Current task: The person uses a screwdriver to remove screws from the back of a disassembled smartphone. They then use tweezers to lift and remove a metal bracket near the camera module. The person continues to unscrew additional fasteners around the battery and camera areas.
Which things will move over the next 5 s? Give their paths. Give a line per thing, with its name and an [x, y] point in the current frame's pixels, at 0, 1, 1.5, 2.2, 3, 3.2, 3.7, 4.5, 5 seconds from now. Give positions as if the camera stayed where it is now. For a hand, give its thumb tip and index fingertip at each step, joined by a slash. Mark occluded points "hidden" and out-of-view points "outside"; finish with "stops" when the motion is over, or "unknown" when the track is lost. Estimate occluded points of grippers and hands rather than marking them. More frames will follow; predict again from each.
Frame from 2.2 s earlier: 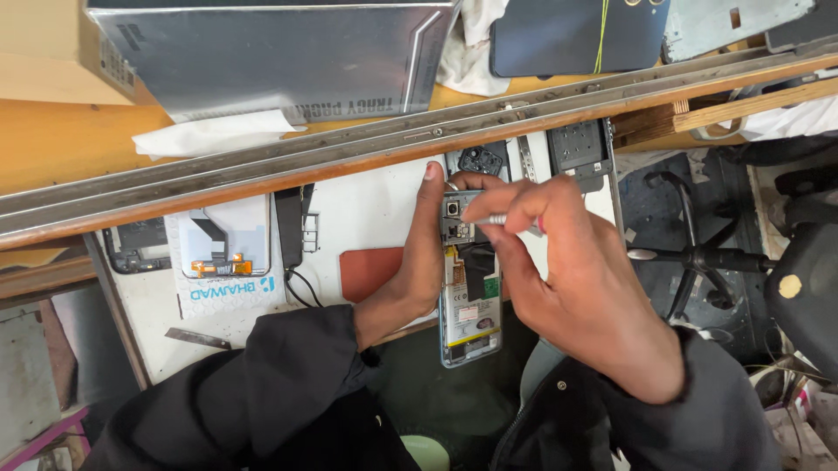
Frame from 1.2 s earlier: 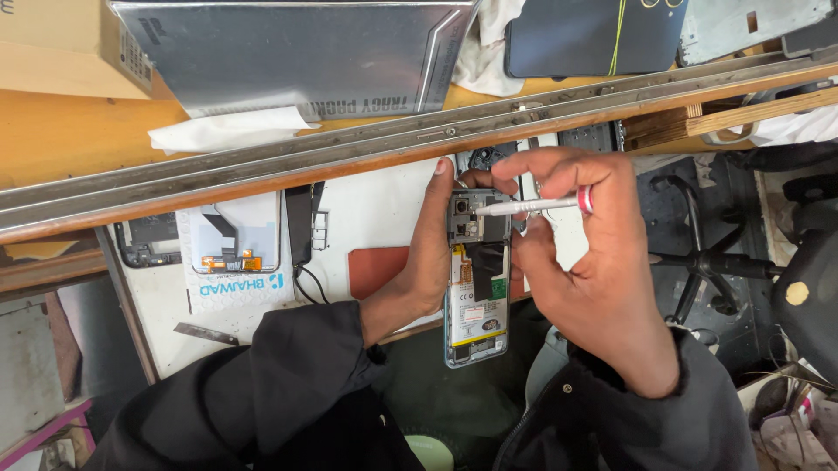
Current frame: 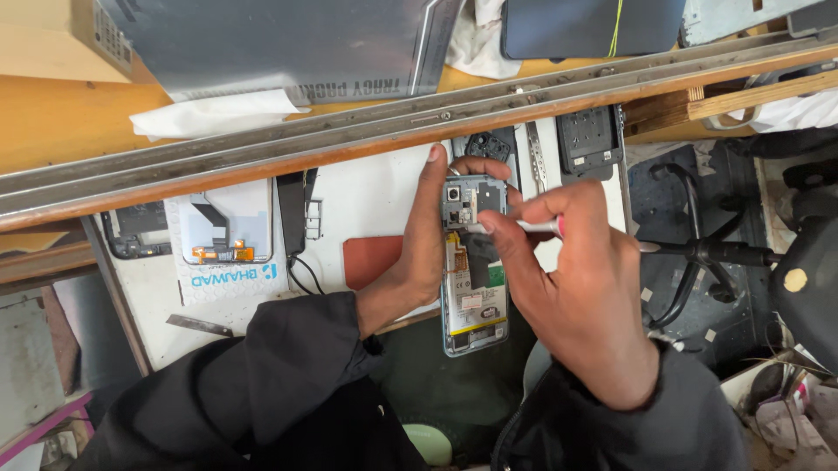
silver screwdriver with red cap: [521, 226] [507, 228] [510, 224] [551, 220] [590, 171] [594, 173] [593, 223] [612, 220] [588, 173]
left hand: [430, 151]/[499, 179] [431, 154]/[497, 182] [431, 151]/[503, 184] [431, 147]/[501, 177] [447, 152]/[523, 164] [444, 152]/[518, 166] [443, 152]/[512, 164] [441, 151]/[510, 160] [445, 154]/[517, 165]
right hand: [491, 223]/[538, 212] [499, 247]/[519, 218] [520, 241]/[529, 208] [548, 218]/[594, 213] [589, 167]/[627, 168] [592, 167]/[633, 169] [591, 212]/[638, 212] [609, 207]/[660, 207] [586, 166]/[629, 168]

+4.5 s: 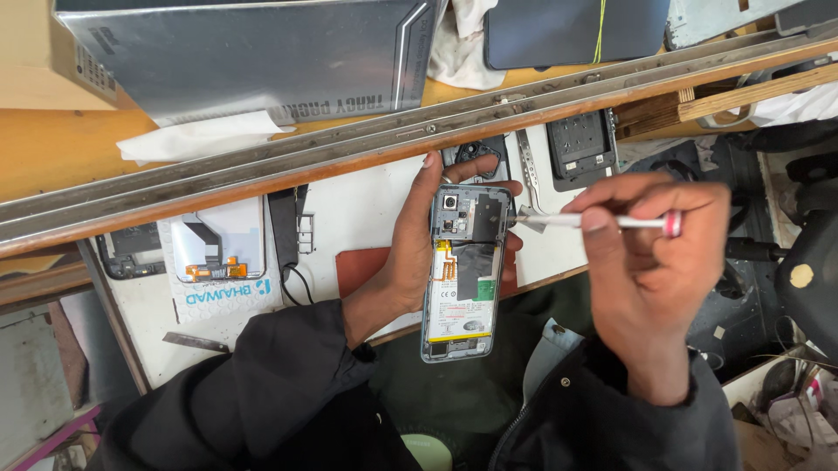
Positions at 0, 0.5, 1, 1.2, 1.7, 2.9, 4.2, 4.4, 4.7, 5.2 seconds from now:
opened blue smartphone: [465, 273] [466, 275] [465, 274] [464, 274] [465, 274] [464, 273] [463, 273] [461, 271] [465, 270] [500, 269]
silver screwdriver with red cap: [596, 221] [573, 174] [568, 175] [570, 175] [555, 211] [568, 210] [557, 200] [578, 203] [619, 214] hidden
left hand: [427, 157]/[498, 162] [430, 160]/[506, 166] [435, 159]/[510, 164] [431, 159]/[509, 169] [433, 159]/[500, 164] [432, 160]/[500, 165] [435, 160]/[500, 168] [432, 161]/[498, 167] [437, 163]/[500, 181] [439, 165]/[499, 174]
right hand: [592, 209]/[642, 208] [571, 167]/[613, 168] [568, 169]/[607, 169] [569, 167]/[610, 167] [545, 204]/[593, 207] [559, 205]/[613, 196] [549, 195]/[598, 189] [585, 186]/[633, 191] [607, 211]/[607, 200] [493, 302]/[497, 250]

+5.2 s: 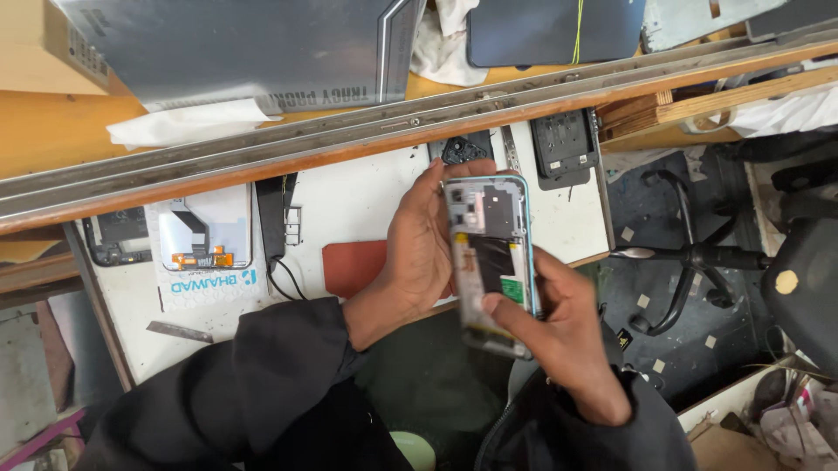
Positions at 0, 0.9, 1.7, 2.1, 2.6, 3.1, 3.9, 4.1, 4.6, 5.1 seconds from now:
opened blue smartphone: [492, 266] [496, 226] [549, 205] [558, 202] [558, 203] [543, 219] [539, 227] [543, 234] [522, 239] [530, 241]
silver screwdriver with red cap: hidden hidden hidden [598, 254] [600, 254] [596, 254] [590, 255] [605, 337] [577, 336] [573, 259]
left hand: [433, 162]/[493, 171] [419, 162]/[472, 146] [417, 153]/[475, 140] [416, 148]/[478, 138] [430, 151]/[482, 134] [438, 156]/[497, 141] [430, 151]/[491, 139] [448, 159]/[488, 151] [494, 183]/[494, 157] [488, 184]/[483, 163]
right hand: [485, 298]/[490, 247] [521, 268]/[480, 218] [557, 247]/[552, 190] [562, 240]/[568, 185] [565, 243]/[571, 183] [542, 271]/[523, 217] [534, 264]/[546, 201] [551, 274]/[549, 201] [525, 278]/[525, 207] [520, 277]/[532, 210]

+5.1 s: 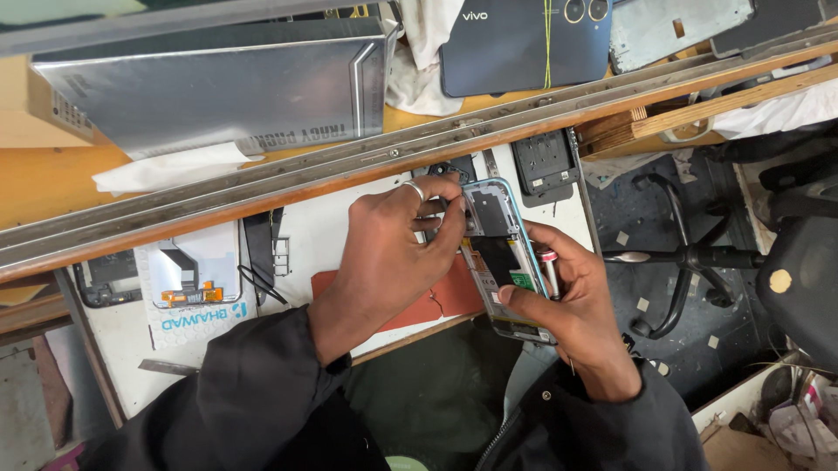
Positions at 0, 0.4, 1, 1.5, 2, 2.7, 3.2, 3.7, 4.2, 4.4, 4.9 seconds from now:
opened blue smartphone: [507, 260] [513, 261] [512, 259] [508, 255] [504, 258] [505, 258] [502, 259] [533, 258] [537, 268] [502, 273] [444, 279]
silver screwdriver with red cap: [551, 275] [557, 273] [564, 278] [559, 283] [559, 281] [555, 282] [555, 278] [588, 275] [583, 361] [572, 363] [545, 370]
left hand: [461, 209]/[455, 189] [462, 213]/[454, 199] [462, 211]/[458, 190] [454, 210]/[451, 202] [454, 216]/[445, 202] [450, 212]/[446, 204] [451, 210]/[445, 201] [435, 198]/[450, 183] [456, 194]/[486, 187] [423, 180]/[492, 182] [396, 175]/[473, 181]
right hand: [502, 295]/[509, 228] [508, 297]/[508, 231] [513, 293]/[518, 227] [509, 296]/[513, 231] [508, 298]/[511, 229] [506, 297]/[509, 229] [504, 294]/[511, 225] [534, 289]/[546, 218] [558, 296]/[549, 242] [530, 291]/[513, 247] [550, 261]/[525, 274]

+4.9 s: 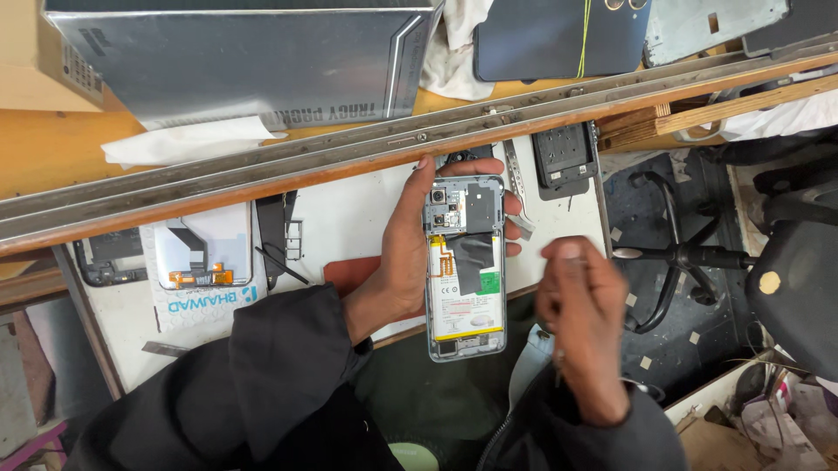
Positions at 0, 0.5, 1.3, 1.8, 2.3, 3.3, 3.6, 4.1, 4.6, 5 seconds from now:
silver screwdriver with red cap: [558, 362] hidden hidden hidden hidden [628, 252] [631, 251] [627, 252] [614, 245] [622, 256]
curved metal tweezers: [515, 170] [515, 170] [515, 170] [515, 170] [582, 228] [594, 223] [598, 220] [593, 218] [596, 211] [589, 223]
right hand: [568, 255]/[540, 267] [632, 282]/[620, 285] [626, 244]/[613, 242] [519, 173]/[530, 168] [586, 208]/[570, 210] [565, 221]/[598, 225] [571, 219]/[603, 223] [571, 219]/[600, 225] [580, 213]/[603, 215] [570, 221]/[602, 228]

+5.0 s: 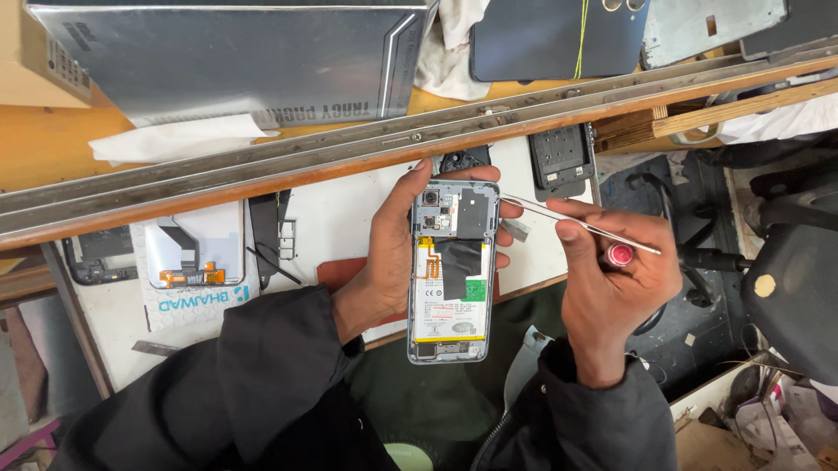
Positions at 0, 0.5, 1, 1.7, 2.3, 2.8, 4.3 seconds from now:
opened blue smartphone: [453, 271] [450, 271] [446, 271] [446, 273] [451, 280] [454, 287] [456, 296]
silver screwdriver with red cap: [617, 256] [616, 257] [609, 253] [594, 230] [608, 219] [618, 244] hidden
curved metal tweezers: [580, 224] [579, 227] [575, 224] [570, 201] [574, 190] [576, 216] [494, 262]
left hand: [421, 165]/[495, 175] [423, 164]/[498, 179] [424, 159]/[499, 179] [421, 164]/[485, 178] [423, 171]/[481, 186] [439, 174]/[508, 201] [444, 182]/[505, 212]
right hand: [565, 221]/[597, 228] [562, 223]/[595, 230] [558, 219]/[587, 227] [567, 200]/[588, 204] [559, 186]/[584, 190] [557, 214]/[584, 218] [480, 240]/[506, 247]

